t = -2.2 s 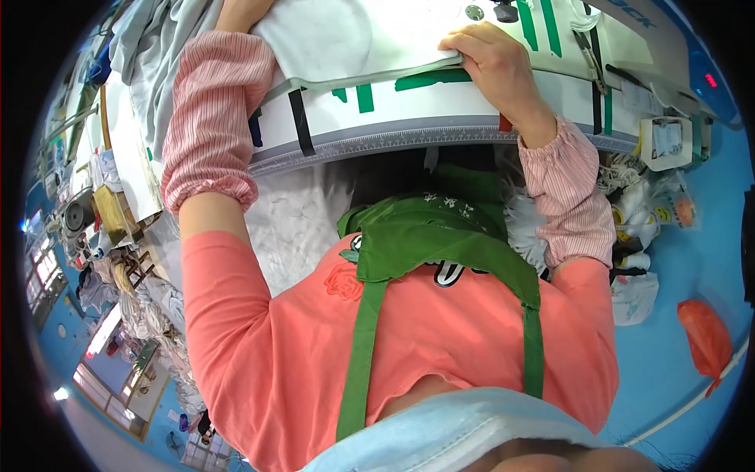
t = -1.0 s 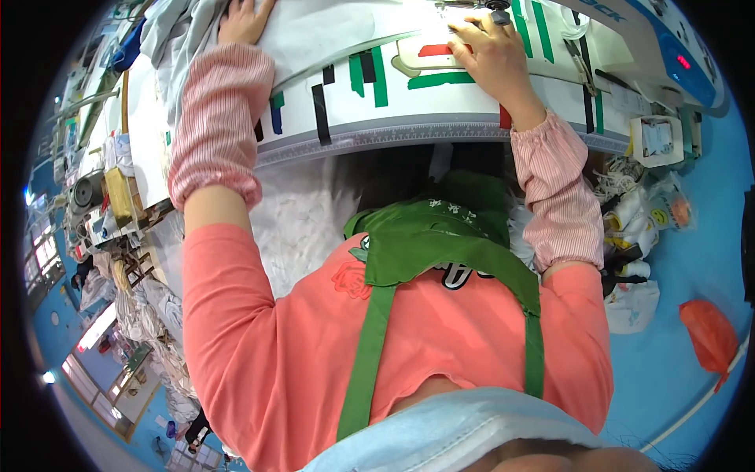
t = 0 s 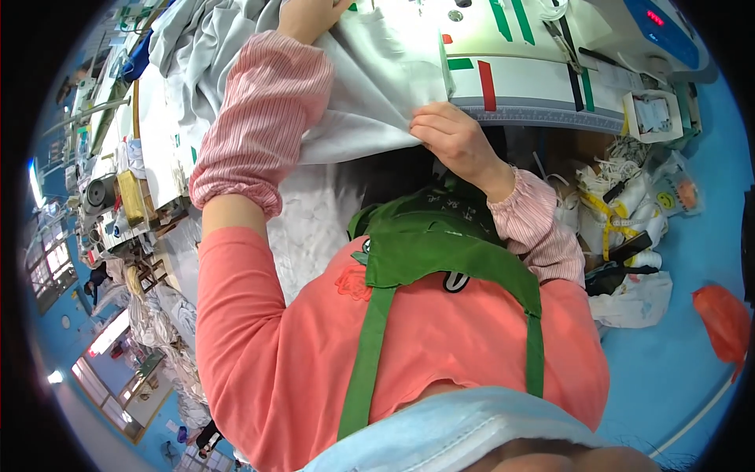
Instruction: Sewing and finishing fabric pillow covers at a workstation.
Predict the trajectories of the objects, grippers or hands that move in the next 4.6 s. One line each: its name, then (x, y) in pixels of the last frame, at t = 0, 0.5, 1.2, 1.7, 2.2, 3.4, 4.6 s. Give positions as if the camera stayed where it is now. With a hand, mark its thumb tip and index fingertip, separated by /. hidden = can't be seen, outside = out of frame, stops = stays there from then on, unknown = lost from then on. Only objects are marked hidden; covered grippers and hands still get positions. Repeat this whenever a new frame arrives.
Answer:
light gray and sage green fabric cover: (336, 77) (318, 88) (314, 95) (319, 78) (326, 70) hidden (268, 66)
small metal thread snips: (564, 45) (564, 45) (564, 45) (564, 45) (566, 41) hidden (554, 32)
left hand: outside (341, 47)/(326, 43) (346, 50)/(342, 42) (335, 25)/(331, 27) (309, 15)/(308, 18) unknown
right hand: (425, 138)/(416, 130) (404, 33)/(407, 24) (407, 48)/(417, 45) (409, 50)/(421, 47) (562, 46)/(570, 38) (513, 51)/(519, 27) (469, 49)/(473, 45)

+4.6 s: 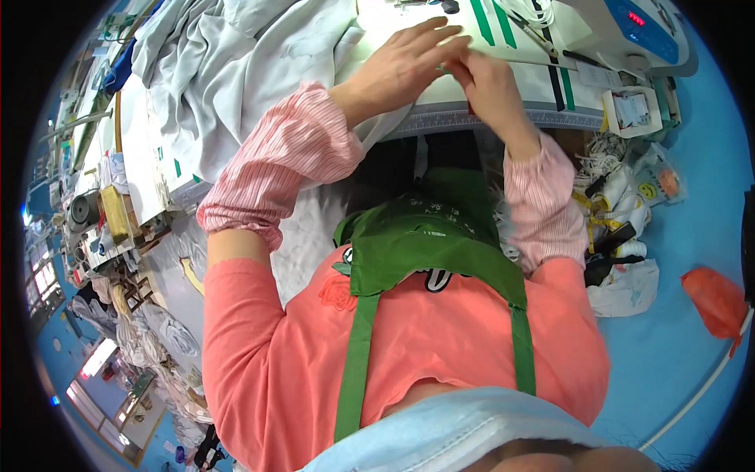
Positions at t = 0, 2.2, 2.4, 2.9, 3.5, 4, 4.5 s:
light gray and sage green fabric cover: (254, 71) (276, 52) (268, 50) (265, 48) (264, 48) (250, 63) (232, 68)
left hand: (437, 68)/(457, 36) (381, 38)/(380, 37) (374, 36)/(370, 39) (373, 33)/(368, 34) (383, 35)/(385, 33) (343, 61)/(350, 41) (242, 162)/(219, 151)
right hand: (455, 53)/(458, 49) (434, 38)/(457, 20) (441, 36)/(459, 18) (439, 15)/(446, 14) (431, 21)/(446, 17) (418, 32)/(418, 36) (149, 196)/(144, 183)

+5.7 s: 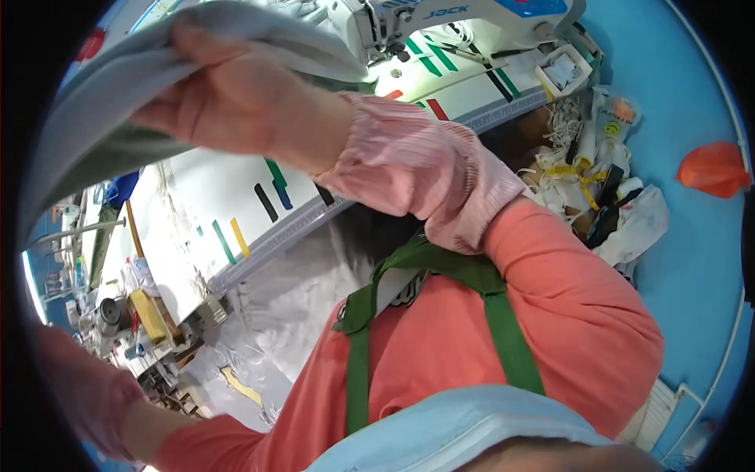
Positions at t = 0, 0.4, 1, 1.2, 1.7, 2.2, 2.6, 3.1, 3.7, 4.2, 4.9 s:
light gray and sage green fabric cover: (177, 65) (273, 229) (316, 230) (330, 244) (354, 284) (354, 264) (308, 205) (302, 179) (315, 188) (266, 172) (305, 237)
left hand: (74, 213)/(72, 201) (248, 414)/(243, 407) (247, 183)/(241, 169) (281, 173)/(277, 163) (443, 306)/(454, 298) (466, 301)/(471, 292) (388, 178)/(379, 151) (364, 130)/(344, 106) (288, 89)/(283, 77) (350, 104)/(347, 92) (368, 262)/(367, 255)
right hand: (199, 10)/(153, 35) (354, 314)/(320, 299) (458, 305)/(443, 293) (459, 316)/(448, 309) (466, 320)/(464, 321) (475, 269)/(468, 267) (457, 239)/(449, 238) (440, 203)/(430, 198) (408, 150)/(394, 148) (386, 104)/(375, 103) (395, 212)/(386, 200)

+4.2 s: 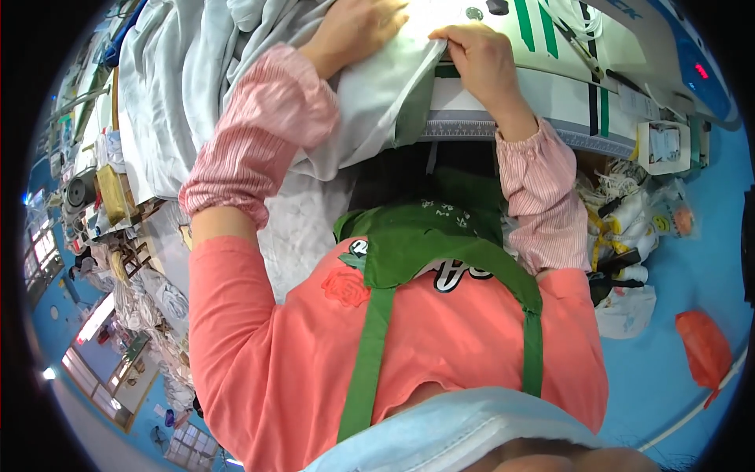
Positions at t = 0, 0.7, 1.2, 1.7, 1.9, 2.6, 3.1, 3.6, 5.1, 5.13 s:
light gray and sage green fabric cover: (254, 71) (282, 152) (271, 197) (271, 128) (271, 121) (217, 186) (244, 290) (238, 308) (362, 62) (359, 65)
left hand: (400, 18)/(404, 2) (343, 201)/(344, 195) (304, 225)/(265, 220) (232, 139)/(202, 133) (240, 149)/(194, 147) (143, 332)/(134, 326) (212, 373)/(204, 367) (231, 385)/(222, 382) outside outside
right hand: (447, 40)/(434, 33) (396, 160)/(392, 141) (283, 244)/(285, 222) (295, 11)/(257, 26) outside/(258, 11) (311, 271)/(285, 247) (318, 200)/(306, 206) (354, 229)/(342, 239) (469, 131)/(470, 124) (469, 128)/(470, 121)

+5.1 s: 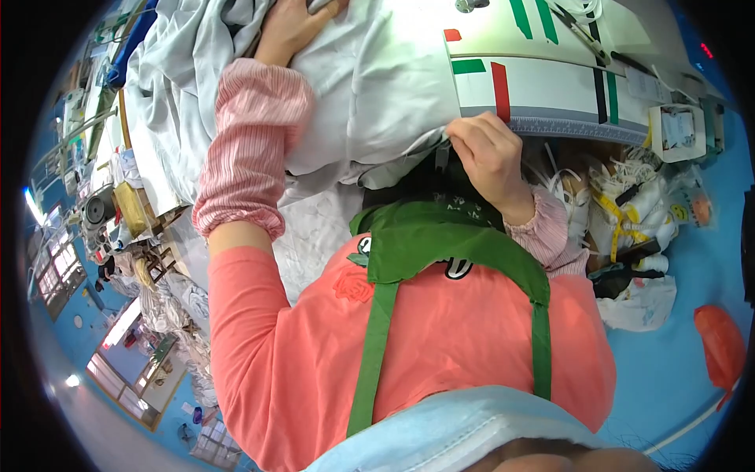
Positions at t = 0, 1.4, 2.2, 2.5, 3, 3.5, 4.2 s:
light gray and sage green fabric cover: (324, 88) (336, 117) (198, 54) (178, 35) (223, 8) (232, 103) (296, 110)
left hand: (340, 2)/outside (335, 36)/outside unknown
right hand: (456, 135)/(454, 129) (452, 155)/(451, 136) unknown

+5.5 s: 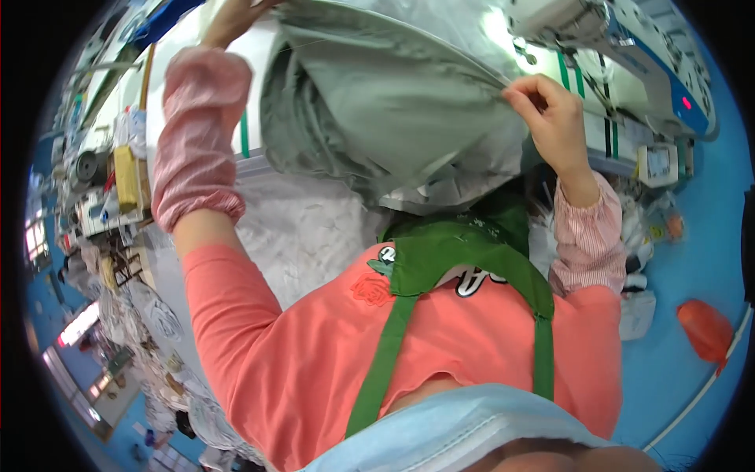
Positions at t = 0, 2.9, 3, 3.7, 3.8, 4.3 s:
light gray and sage green fabric cover: (389, 106) (326, 278) (327, 279) (380, 230) (378, 215) (401, 139)
left hand: outside (203, 308)/(196, 300) (206, 308)/(199, 301) (201, 207)/(197, 199) (213, 175)/(209, 167) (358, 70)/(359, 63)
right hand: (507, 92)/(513, 92) (448, 227)/(438, 226) (448, 227)/(438, 228) (491, 265)/(479, 259) (496, 267)/(486, 261) (481, 243)/(481, 239)

